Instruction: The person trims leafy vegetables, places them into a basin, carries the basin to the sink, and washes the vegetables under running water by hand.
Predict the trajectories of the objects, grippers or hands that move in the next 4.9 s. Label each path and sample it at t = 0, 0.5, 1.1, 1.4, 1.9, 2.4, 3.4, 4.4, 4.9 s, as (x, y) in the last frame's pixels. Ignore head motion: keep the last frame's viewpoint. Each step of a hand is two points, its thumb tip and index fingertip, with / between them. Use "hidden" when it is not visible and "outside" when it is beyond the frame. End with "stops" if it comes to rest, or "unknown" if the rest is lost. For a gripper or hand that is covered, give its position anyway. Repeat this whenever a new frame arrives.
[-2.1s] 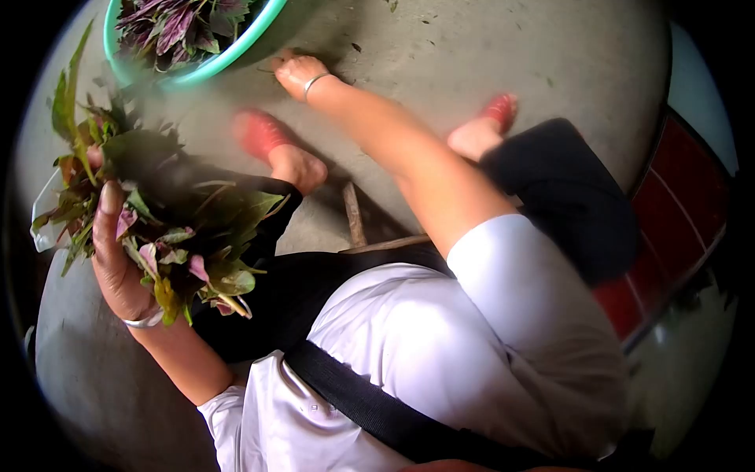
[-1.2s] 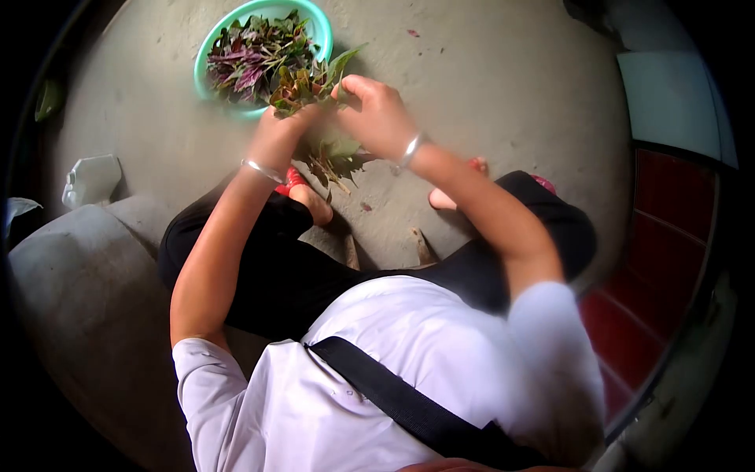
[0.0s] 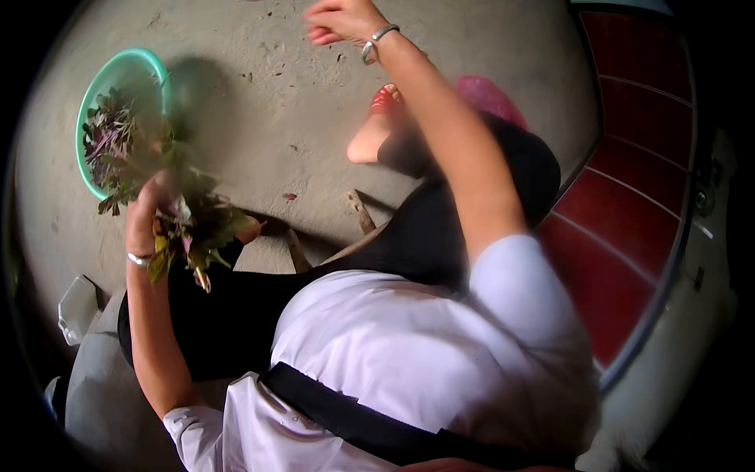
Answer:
bunch of green leaves and stems: (189, 218) (189, 149) (193, 130) (186, 130) (164, 151) (163, 155) (170, 146) (165, 154) (164, 158)
left hand: (153, 179)/(172, 173) (171, 124)/(183, 116) (178, 109)/(182, 101) (177, 114)/(185, 108) (151, 136)/(156, 128) (146, 137)/(151, 136) (154, 126)/(157, 126) (150, 135)/(152, 134) (143, 140)/(149, 131)
right hand: (306, 18)/(305, 18) (423, 48)/(424, 43) (408, 40)/(410, 39) (403, 48)/(407, 48) (373, 15)/(375, 14) (395, 42)/(398, 38) (387, 27)/(388, 26) (383, 39)/(387, 36) (333, 52)/(336, 47)

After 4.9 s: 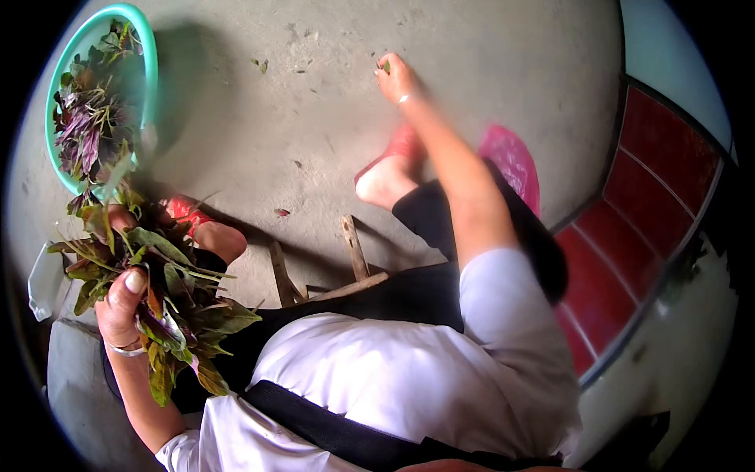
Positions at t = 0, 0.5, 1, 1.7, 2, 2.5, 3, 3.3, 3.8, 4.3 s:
bunch of green leaves and stems: (159, 283) (140, 294) (117, 264) (109, 279) (129, 315) (162, 344) (171, 351) (169, 366) (165, 361) (161, 348)
left hand: (125, 277)/(123, 211) (109, 293)/(119, 227) (103, 276)/(111, 236) (91, 295)/(101, 262) (110, 328)/(113, 291) (149, 360)/(148, 332) (160, 367)/(159, 346) (132, 369)/(134, 342) (123, 367)/(121, 337) (122, 358)/(120, 331)
right hand: (378, 71)/(384, 65) (371, 8)/(377, 7) outside outside (258, 70)/(255, 66) (260, 85)/(257, 83) (235, 140)/(237, 135) (248, 180)/(247, 177) (284, 233)/(279, 231) (296, 188)/(298, 183)

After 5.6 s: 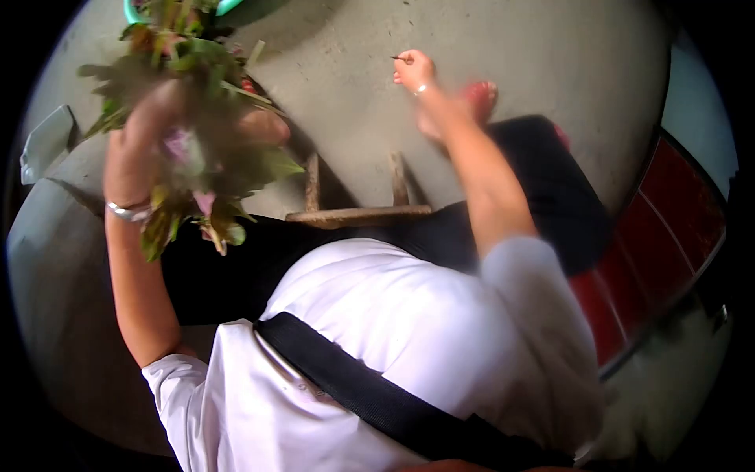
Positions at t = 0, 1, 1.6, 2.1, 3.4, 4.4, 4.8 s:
bunch of green leaves and stems: (191, 124) (195, 131) (200, 100) (153, 126) (146, 69) (143, 102) (157, 155)
left hand: (147, 110)/(166, 89) (177, 101)/(197, 46) (191, 124)/(177, 50) (113, 83)/(159, 24) (122, 47)/(140, 29) (141, 96)/(140, 83) (148, 159)/(140, 151)
right hand: (396, 61)/(397, 60) (195, 72)/(183, 81) (141, 100)/(130, 70) (397, 48)/(398, 46) outside outside (385, 1)/(385, 2)

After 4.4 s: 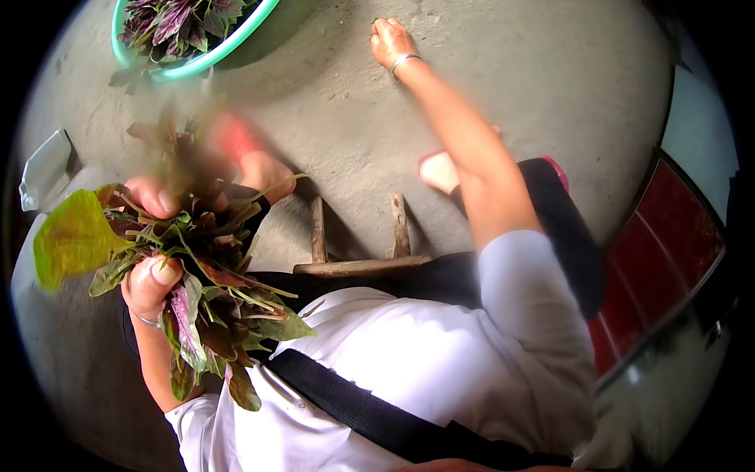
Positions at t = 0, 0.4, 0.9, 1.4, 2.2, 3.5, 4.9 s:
bunch of green leaves and stems: (183, 260) (188, 261) (189, 257) (190, 266) (201, 263) (190, 249) (156, 224)
left hand: (183, 261)/(167, 229) (179, 267)/(168, 258) (180, 264)/(170, 254) (178, 273)/(167, 262) (156, 272)/(147, 197) (167, 247)/(156, 191) (125, 194)/(147, 129)
right hand: (373, 37)/(376, 32) (393, 54)/(393, 54) (375, 41)/(379, 39) (380, 21)/(382, 18) (402, 105)/(402, 103) outside outside

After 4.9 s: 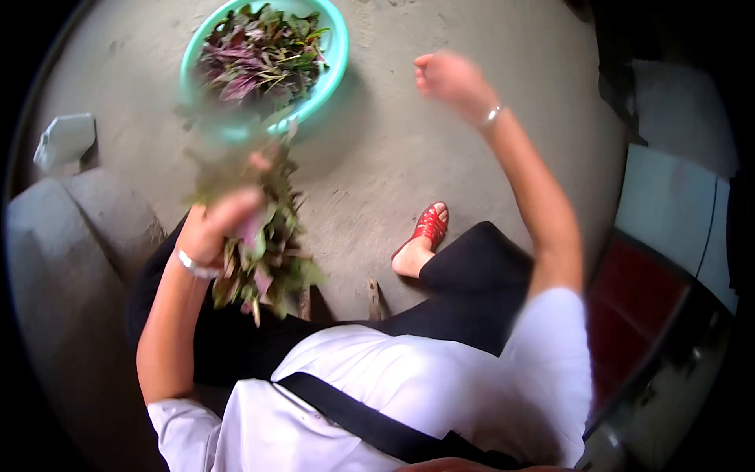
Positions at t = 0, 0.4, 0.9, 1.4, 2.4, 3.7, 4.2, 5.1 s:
turquoise plastic basin: (264, 64) (264, 64) (264, 64) (264, 64) (264, 59) (210, 30) hidden hidden
bunch of green leaves and stems: (254, 224) (254, 263) (227, 301) (233, 313) (104, 172) (81, 298) hidden hidden
pile of purple and green leaves: (260, 57) (260, 57) (260, 57) (260, 57) (255, 64) (211, 37) hidden hidden
left hand: (251, 196)/(258, 167) (245, 241)/(257, 210) (230, 303)/(241, 264) (223, 312)/(239, 283) (100, 155)/(115, 138) (72, 308)/(66, 278) unknown
right hand: (429, 71)/(420, 67) (324, 188)/(297, 184) (214, 322)/(200, 283) (205, 410)/(192, 375) (306, 82)/(308, 85) (241, 80)/(243, 78) unknown

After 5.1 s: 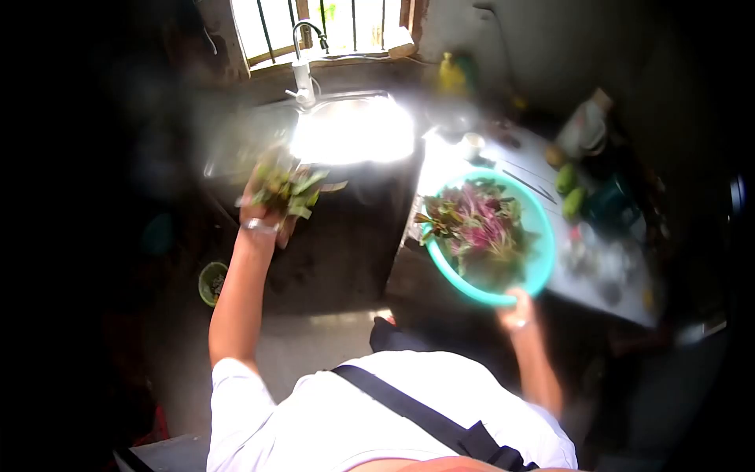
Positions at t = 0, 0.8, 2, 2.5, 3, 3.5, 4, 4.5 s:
turquoise plastic basin: (488, 237) (494, 225) hidden hidden (483, 200) (417, 130) (331, 125) (340, 128)
bunch of green leaves and stems: (285, 189) outside hidden hidden hidden hidden hidden hidden
pile of purple and green leaves: (478, 232) (488, 221) hidden hidden (476, 194) (408, 126) (324, 123) (332, 123)
left hand: (259, 161)/(281, 145) outside unknown
right hand: (511, 284)/(510, 284) (480, 261)/(485, 261) unknown

